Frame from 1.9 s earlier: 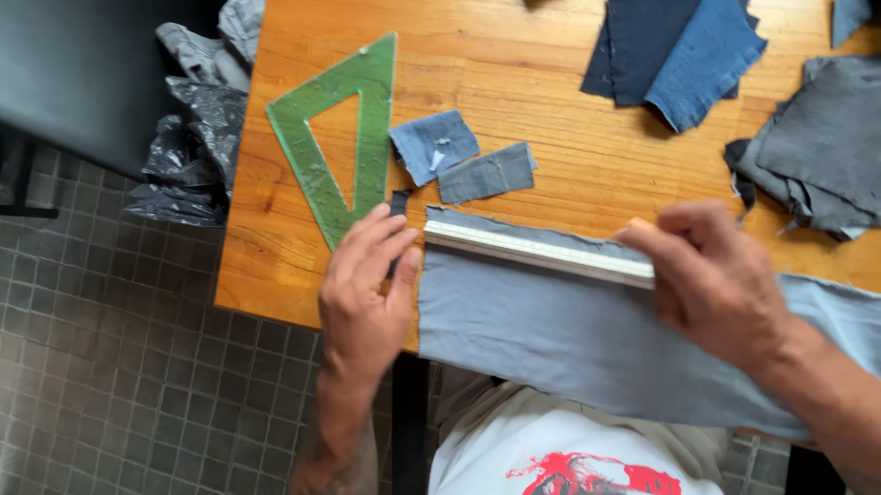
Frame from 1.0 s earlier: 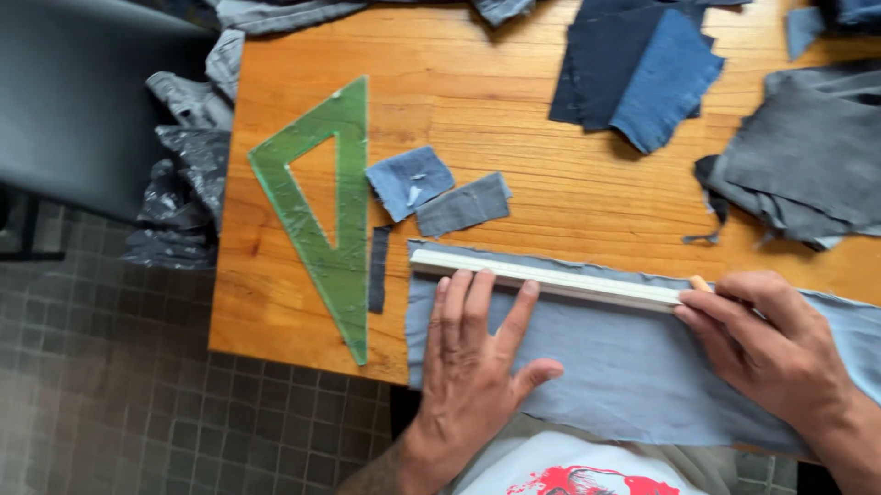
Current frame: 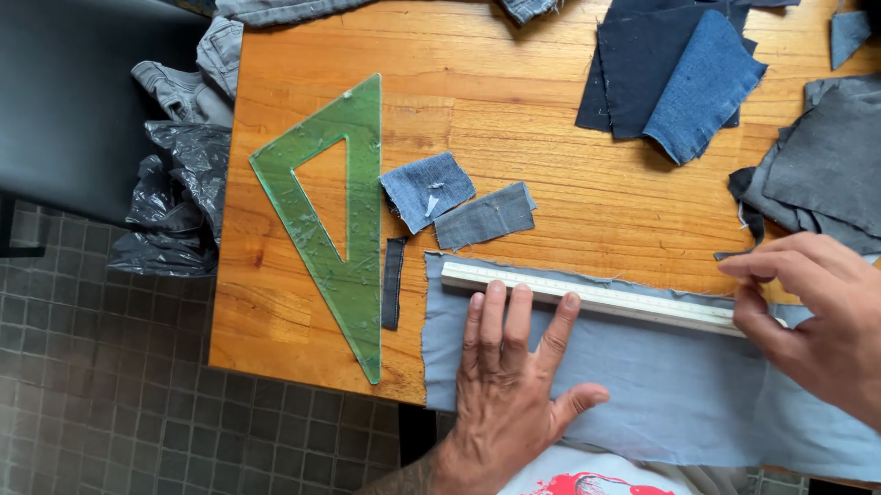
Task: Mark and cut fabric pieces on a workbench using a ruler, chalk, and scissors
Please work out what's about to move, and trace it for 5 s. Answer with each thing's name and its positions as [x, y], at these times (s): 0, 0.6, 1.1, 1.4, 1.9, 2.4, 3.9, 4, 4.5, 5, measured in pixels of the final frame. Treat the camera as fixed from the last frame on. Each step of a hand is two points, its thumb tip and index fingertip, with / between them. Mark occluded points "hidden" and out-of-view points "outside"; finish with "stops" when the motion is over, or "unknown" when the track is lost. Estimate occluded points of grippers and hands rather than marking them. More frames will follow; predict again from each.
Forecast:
white triangular ruler: [606, 301] [464, 282] [461, 282] [462, 281] [572, 294] [572, 294] [611, 298] [613, 298] [607, 298] [606, 296]
small orange chalk: [613, 279] [462, 259] [461, 268] [461, 267] [552, 259] [575, 272] [668, 291] [679, 290] [701, 291] [726, 294]
right hand: [743, 281]/[725, 266] [480, 272]/[467, 261] [467, 269]/[461, 267] [471, 267]/[461, 267] [569, 268]/[555, 262] [586, 279]/[575, 276] [682, 299]/[670, 294] [695, 298]/[682, 295] [718, 295]/[706, 296] [739, 295]/[733, 299]

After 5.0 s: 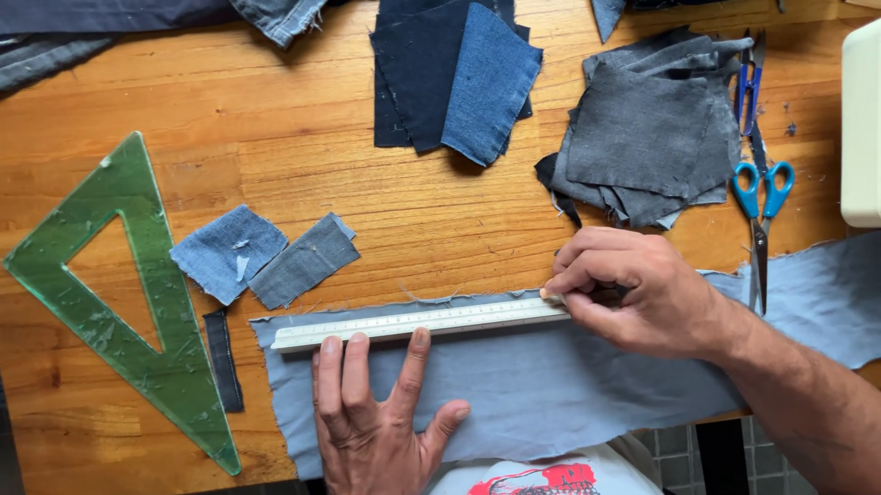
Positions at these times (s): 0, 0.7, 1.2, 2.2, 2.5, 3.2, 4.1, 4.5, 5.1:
white triangular ruler: [443, 320] [446, 320] [450, 319] [410, 326] [488, 321] [464, 320] [611, 298] [621, 304] [618, 310]
small orange chalk: [546, 293] [585, 256] [572, 291] [550, 298] [606, 254] [611, 289] [782, 277] [783, 276] [626, 296]
long light blue fabric strip: [585, 382] [585, 382] [585, 382] [585, 382] [585, 382] [568, 355] [560, 375] stops
left hand: [469, 407]/[422, 334] [470, 405]/[423, 334] [476, 408]/[426, 333] [529, 315]/[527, 305] [526, 336]/[513, 303] [311, 357]/[282, 370] [457, 348]/[441, 323] [464, 322]/[464, 307] [460, 322]/[463, 307]
right hand: [558, 292]/[552, 298] [602, 264]/[595, 261] [594, 297]/[583, 292] [562, 298]/[556, 292] [630, 267]/[616, 255] [621, 329]/[605, 295] [772, 296]/[764, 276] [773, 302]/[767, 277] [650, 307]/[635, 295]

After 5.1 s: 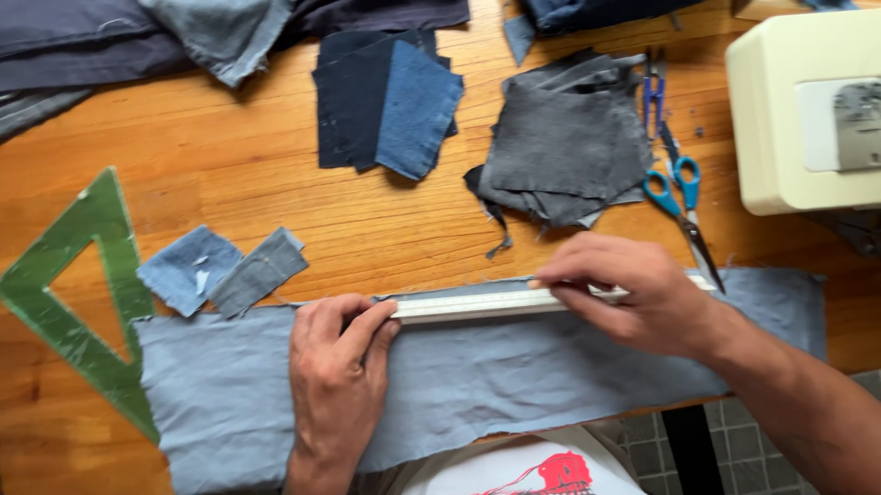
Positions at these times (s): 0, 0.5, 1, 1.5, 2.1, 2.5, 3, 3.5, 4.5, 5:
white triangular ruler: [537, 298] [525, 299] [529, 297] [565, 292] [555, 300] [551, 300] [550, 299] [555, 300] [639, 295] [650, 307]
small orange chalk: [535, 283] [523, 286] [523, 270] [615, 260] [634, 275] [636, 278] [637, 263] [670, 244] [791, 284] [796, 299]
long light blue fabric strip: [496, 368] [496, 368] [496, 368] [496, 368] [496, 368] [496, 368] [496, 368] [496, 368] [458, 367] [392, 367]
left hand: [393, 317]/[394, 302] [393, 316]/[394, 301] [394, 316]/[394, 301] [491, 341]/[476, 308] [515, 310]/[520, 297] [514, 309]/[521, 297] [514, 309]/[521, 296] [519, 315]/[519, 293] [397, 335]/[367, 297] [281, 331]/[263, 304]
right hand: [557, 291]/[542, 281] [532, 293]/[523, 287] [534, 279]/[528, 270] [631, 268]/[625, 259] [645, 275]/[641, 273] [649, 277]/[641, 278] [647, 264]/[642, 261] [684, 253]/[682, 243] [789, 296]/[799, 280] [795, 308]/[805, 296]

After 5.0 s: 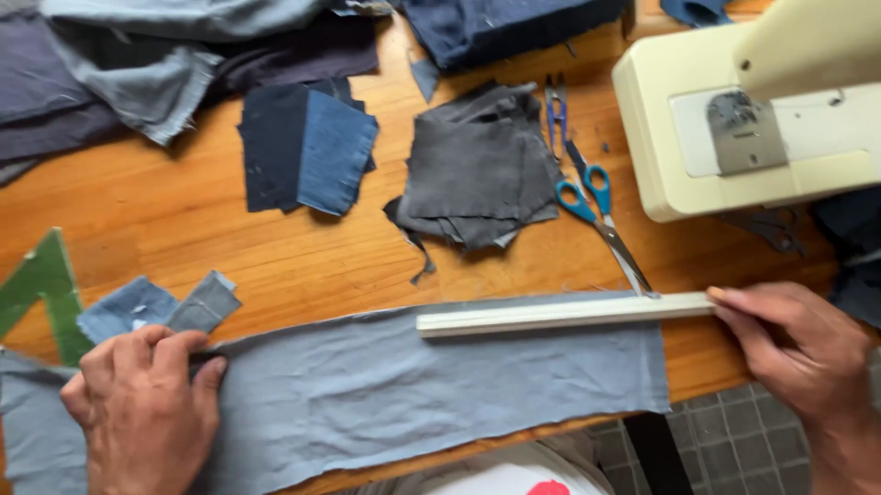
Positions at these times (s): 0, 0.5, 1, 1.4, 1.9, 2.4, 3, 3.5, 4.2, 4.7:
white triangular ruler: [585, 312] [607, 306] [601, 311] [593, 309] [576, 311] [574, 310] [593, 311] [597, 319] [451, 374] [348, 398]
small orange chalk: [716, 293] [758, 291] [753, 294] [623, 298] [585, 295] [581, 294] [614, 267] [632, 304] [457, 378] [342, 397]
long light blue fabric strip: [344, 392] [324, 390] [324, 390] [324, 390] [324, 390] [324, 390] [324, 390] [324, 390] [497, 323] [426, 377]
left hand: [226, 363]/[206, 338] [464, 324]/[457, 307] [459, 321]/[454, 310] [458, 322]/[458, 312] [458, 320]/[459, 307] [459, 320]/[459, 306] [458, 322]/[459, 311] [476, 417]/[474, 390] [625, 316]/[645, 319] outside
right hand: [718, 302]/[723, 290] [754, 301]/[768, 289] [751, 307]/[769, 292] [637, 306]/[630, 297] [594, 296]/[587, 295] [591, 295]/[582, 289] [622, 275]/[627, 268] [632, 326]/[632, 311] [476, 400]/[451, 388] [366, 414]/[344, 408]

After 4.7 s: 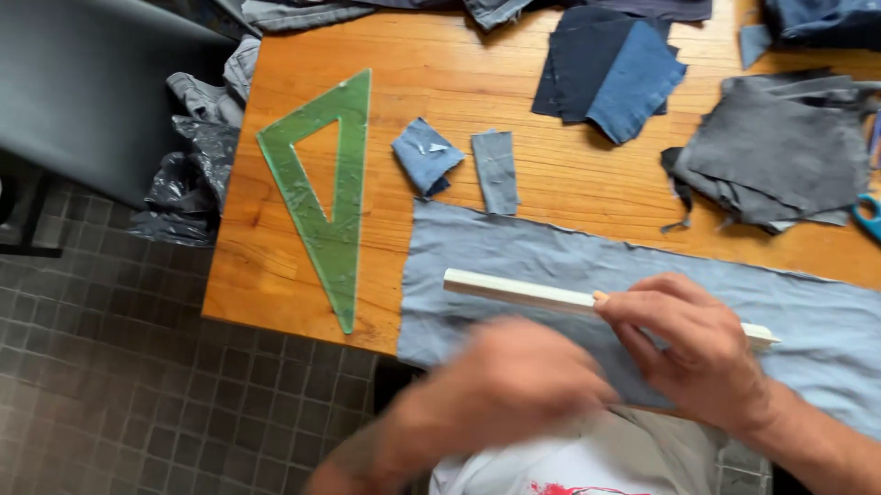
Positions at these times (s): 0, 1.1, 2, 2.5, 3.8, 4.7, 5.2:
white triangular ruler: [589, 304] [645, 174] [647, 167] stops
small orange chalk: [600, 297] [653, 151] [648, 194] [576, 269] [550, 272] stops
green set square: [322, 179] [323, 184] [279, 297] [514, 298] [491, 286] stops
left hand: [601, 410]/[592, 416] [326, 215]/[280, 183] [283, 356]/[223, 304] [483, 336]/[450, 273] [499, 346]/[484, 273] stops
right hand: [618, 320]/[602, 306] [663, 166]/[651, 158] [656, 224]/[647, 210] [596, 307]/[570, 280] [563, 339]/[539, 275] stops

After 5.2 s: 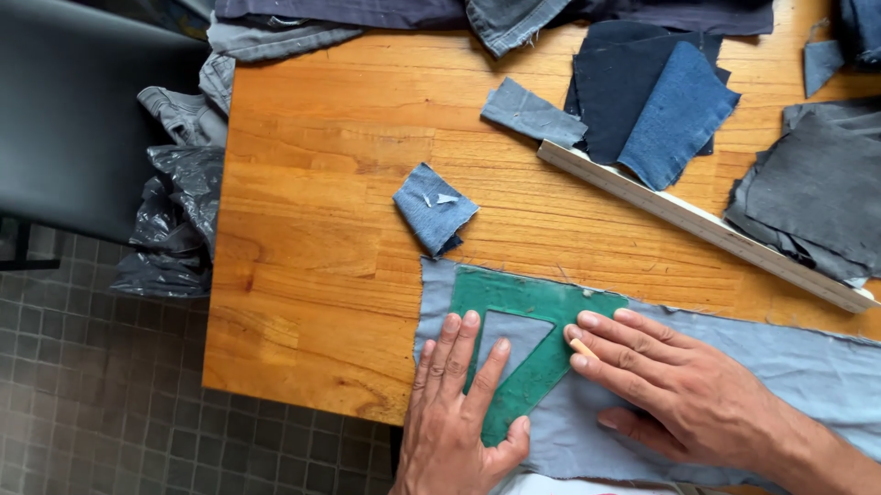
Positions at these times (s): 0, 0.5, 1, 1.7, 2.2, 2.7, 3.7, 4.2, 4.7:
small orange chalk: [582, 349] [576, 346] [572, 341] hidden hidden hidden [441, 273] [427, 312] [424, 308]
green set square: [512, 346] [508, 345] [494, 348] [464, 366] [479, 373] [493, 374] [485, 374] [473, 381] [468, 384]
small blue denim scrap with white marks: [435, 208] [435, 208] [435, 208] [435, 208] [435, 208] [407, 168] [413, 161] stops
left hand: [520, 418]/[506, 344] [519, 419]/[506, 346] [556, 421]/[518, 340] [580, 449]/[526, 352] [584, 453]/[533, 350] [570, 469]/[527, 348] [468, 380]/[428, 242] [467, 388]/[430, 244] [464, 389]/[431, 249]
right hand: [600, 421]/[571, 358] [596, 419]/[567, 355] [595, 421]/[562, 352] [399, 419]/[401, 413] [426, 393]/[419, 382] [430, 244]/[421, 241] [460, 280]/[450, 275] [437, 330]/[428, 321] [441, 319]/[426, 310]

